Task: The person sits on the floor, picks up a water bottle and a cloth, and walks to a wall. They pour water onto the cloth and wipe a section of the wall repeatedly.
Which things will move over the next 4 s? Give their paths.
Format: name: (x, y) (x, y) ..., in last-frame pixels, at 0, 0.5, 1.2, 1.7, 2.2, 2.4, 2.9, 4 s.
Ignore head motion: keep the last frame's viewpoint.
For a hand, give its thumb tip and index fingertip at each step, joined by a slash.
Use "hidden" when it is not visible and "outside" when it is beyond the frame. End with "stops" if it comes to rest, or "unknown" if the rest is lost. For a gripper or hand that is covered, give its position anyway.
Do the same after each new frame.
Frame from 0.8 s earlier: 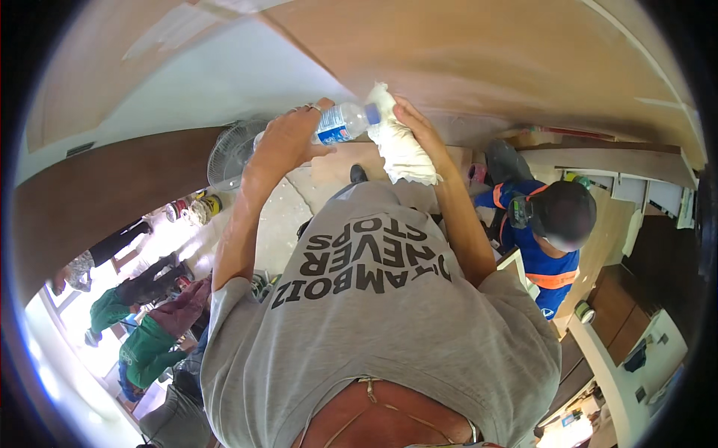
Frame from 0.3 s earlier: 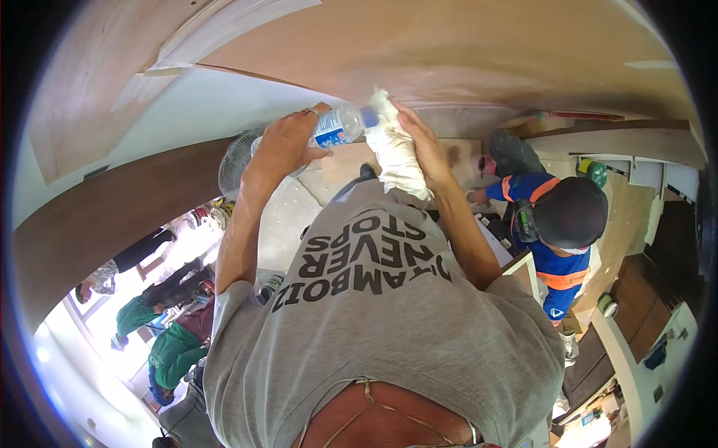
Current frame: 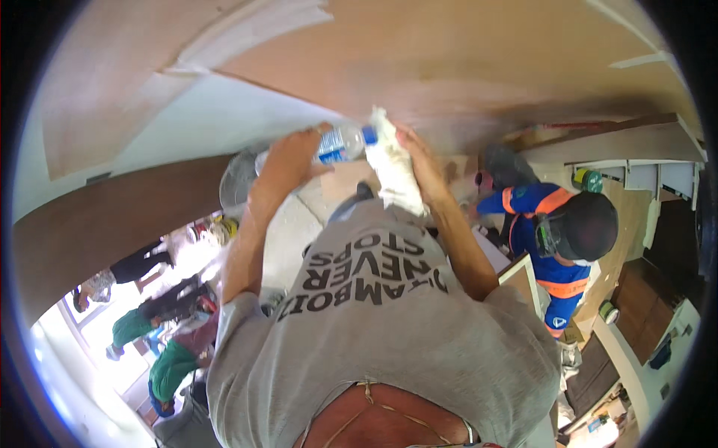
clear plastic water bottle with blue cap: (325, 147) (314, 145) (292, 170) (309, 145) (295, 134) (294, 129) (304, 132) (317, 153)
white cloth: (394, 166) (368, 151) hidden hidden hidden hidden hidden hidden
left hand: (330, 171)/(329, 129) (326, 170)/(308, 127) (297, 183)/(287, 144) (313, 167)/(303, 126) (301, 161)/(301, 134) (300, 154)/(300, 123) (307, 156)/(305, 117) (318, 178)/(322, 133)
right hand: (401, 139)/(389, 128) (373, 121)/(358, 108) unknown

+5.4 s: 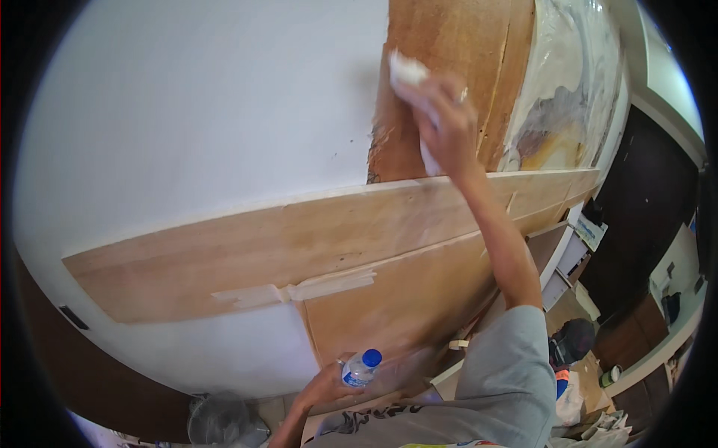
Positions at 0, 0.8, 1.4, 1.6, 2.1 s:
clear plastic water bottle with blue cap: (357, 372) (342, 386) (323, 349) (337, 348) (349, 365)
white cloth: (421, 101) (401, 167) (386, 374) (370, 384) (369, 403)
left hand: (367, 393)/(357, 358) (354, 407)/(347, 370) (352, 366)/(332, 334) (364, 359)/(333, 332) (365, 377)/(335, 339)
right hand: (426, 93)/(410, 78) (415, 163)/(398, 154) (360, 365)/(356, 356) (340, 383)/(332, 349) (339, 395)/(330, 368)

